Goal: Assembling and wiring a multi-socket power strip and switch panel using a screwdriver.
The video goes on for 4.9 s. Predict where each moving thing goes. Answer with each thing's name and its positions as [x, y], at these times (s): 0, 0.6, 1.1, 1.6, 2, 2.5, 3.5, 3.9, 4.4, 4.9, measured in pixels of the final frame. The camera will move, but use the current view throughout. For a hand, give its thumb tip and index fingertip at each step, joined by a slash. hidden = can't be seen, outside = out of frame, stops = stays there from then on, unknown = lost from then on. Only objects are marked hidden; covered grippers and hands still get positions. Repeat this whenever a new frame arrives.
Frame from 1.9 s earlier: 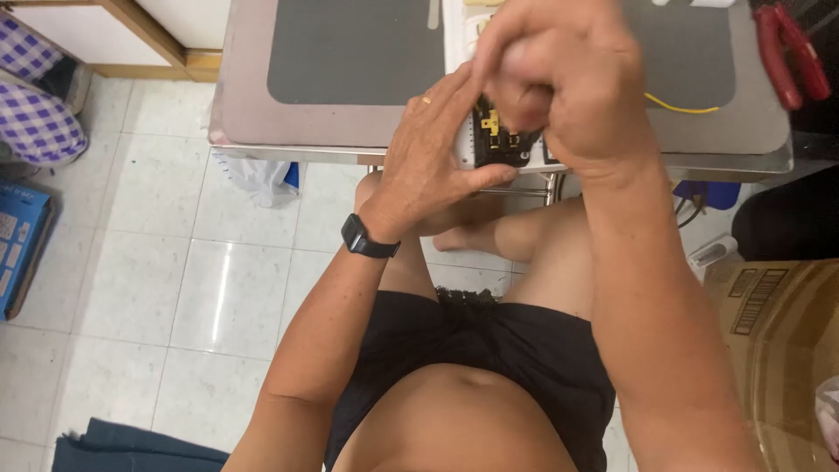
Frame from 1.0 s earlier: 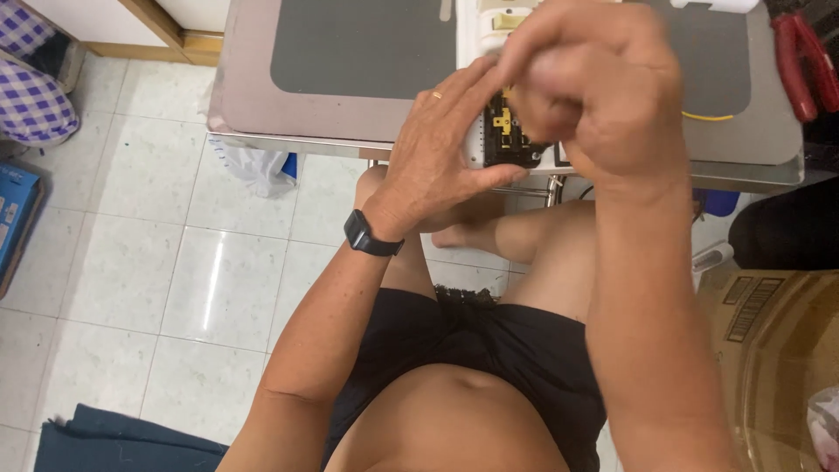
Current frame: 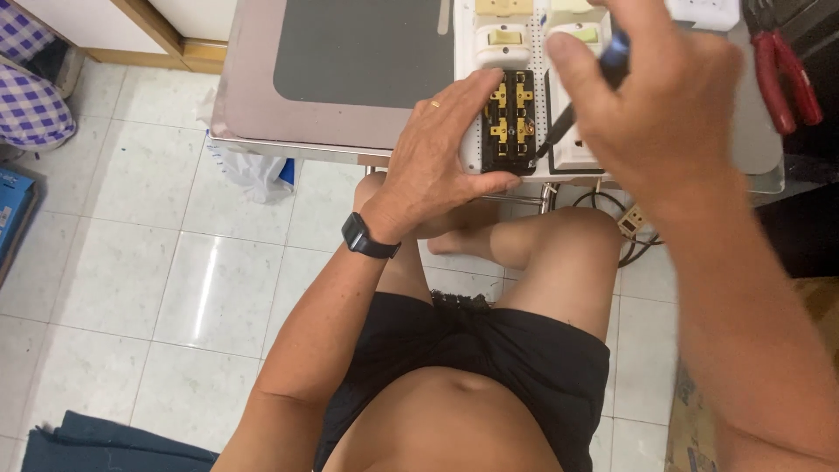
blue and black screwdriver: [577, 105] [564, 121] [570, 125] [589, 109] [581, 134] [590, 128] [565, 133] [585, 125] [594, 120] [576, 109]
left hand: [521, 181]/[497, 74] [520, 176]/[496, 73] [518, 175]/[495, 83] [535, 165]/[534, 140] [525, 165]/[517, 169] [518, 161]/[506, 169] [508, 155]/[496, 170] [521, 157]/[506, 165] [523, 149]/[532, 141] [531, 158]/[535, 137]
right hand: [554, 30]/[591, 16] [569, 83]/[549, 61] [598, 104]/[555, 62] [543, 106]/[553, 58] [578, 110]/[568, 70] [553, 136]/[565, 87] [578, 121]/[533, 68] [558, 110]/[543, 74] [548, 115]/[569, 72] [584, 110]/[546, 55]

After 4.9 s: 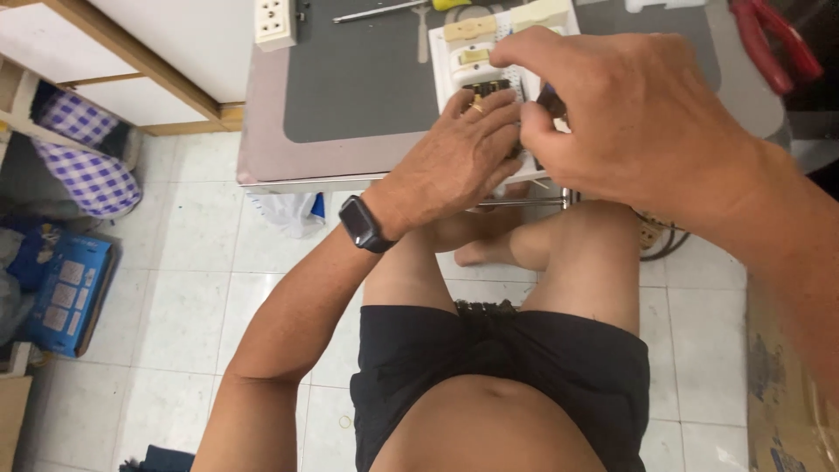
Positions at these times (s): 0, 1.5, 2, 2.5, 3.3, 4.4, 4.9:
blue and black screwdriver: [547, 101] hidden [734, 57] [730, 95] [581, 148] [599, 159] [678, 118]

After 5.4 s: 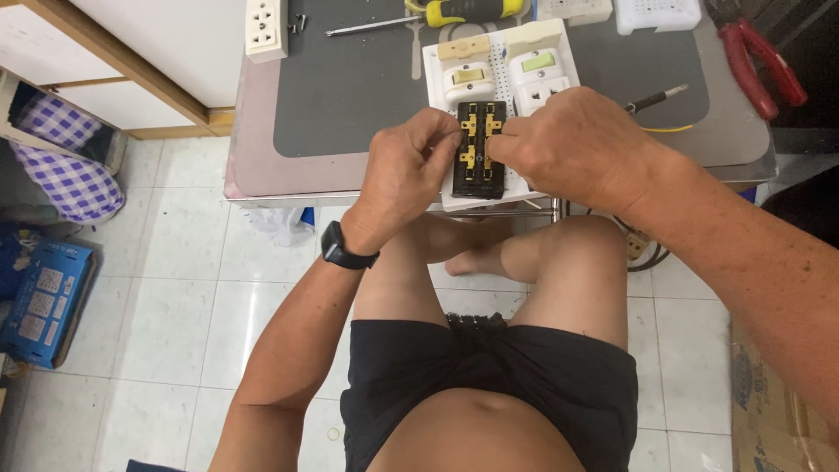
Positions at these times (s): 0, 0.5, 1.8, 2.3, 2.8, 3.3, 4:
blue and black screwdriver: [646, 102] [640, 90] [518, 125] [509, 123] [515, 123] [538, 104] [536, 99]
short yellow and white wires: [459, 132] [452, 130] [469, 127] [469, 133] [467, 134] [483, 126] [480, 120]
left hand: [451, 135]/[452, 143] [436, 118]/[443, 130] [468, 119]/[467, 84] [470, 135]/[451, 134] [492, 181]/[467, 113] [511, 193]/[499, 69] [511, 211]/[456, 88]
right hand: [550, 136]/[536, 156] [537, 128]/[523, 152] [512, 123]/[506, 125] [489, 131]/[475, 128] [493, 127]/[488, 144] [495, 106]/[499, 120] [497, 102]/[507, 119]

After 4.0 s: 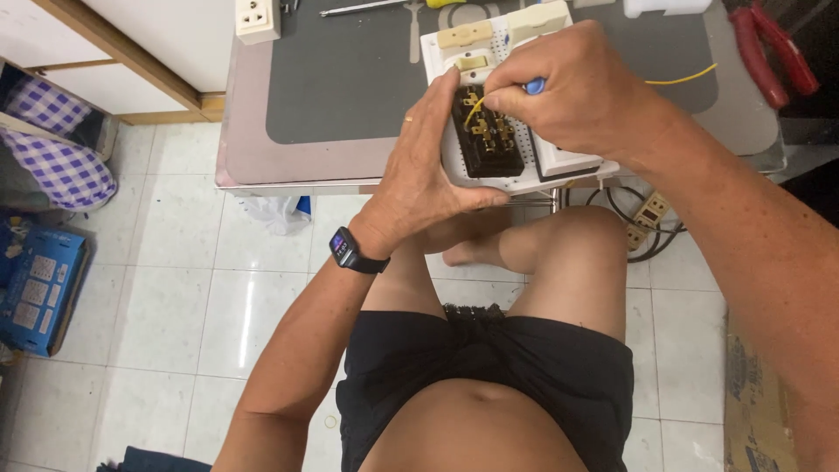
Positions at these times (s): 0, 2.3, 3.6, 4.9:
blue and black screwdriver: [535, 87] [719, 118] hidden outside
black socket base with brass contacts: [486, 130] [258, 69] [251, 62] [252, 75]
white perforated switch panel: [516, 97] [509, 102] [509, 102] [500, 111]
short yellow and white wires: [476, 109] [675, 27] [287, 6] [287, 6]
left hand: [507, 203]/[451, 74] [272, 82]/[233, 57] [268, 82]/[213, 39] [454, 98]/[428, 20]
right hand: [494, 90]/[505, 108] [727, 133]/[728, 83] unknown

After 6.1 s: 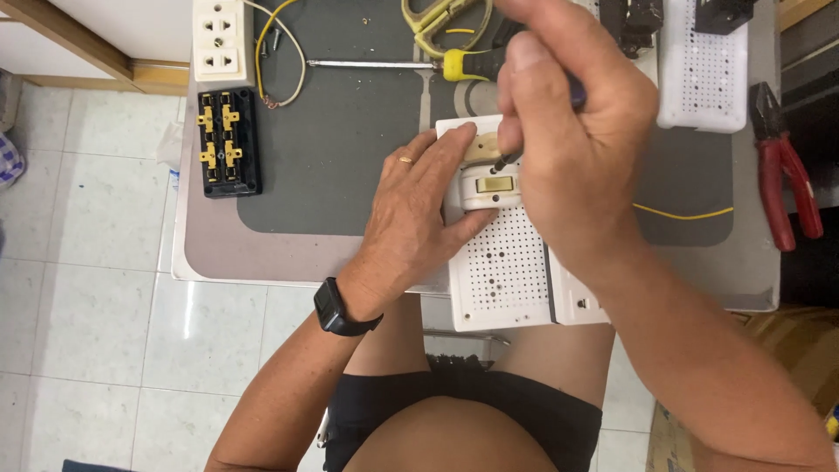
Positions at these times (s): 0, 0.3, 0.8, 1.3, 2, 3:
blue and black screwdriver: [537, 125] [498, 165] [496, 164] [506, 163] hidden [521, 144]
right hand: [528, 45]/[493, 6] [479, 63]/[447, 82] [505, 78]/[504, 81] [516, 111]/[497, 80] [512, 108]/[468, 67] [541, 104]/[506, 56]

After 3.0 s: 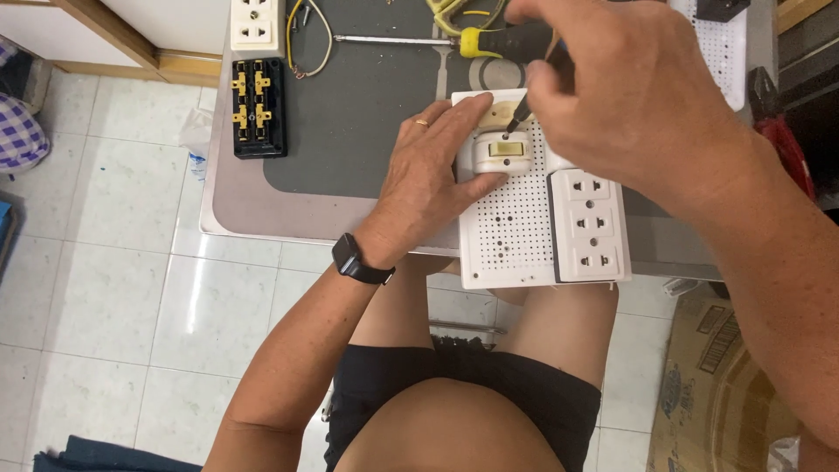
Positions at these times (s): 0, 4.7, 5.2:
left hand: [499, 181]/[486, 101] [493, 178]/[497, 121] [493, 177]/[498, 120]

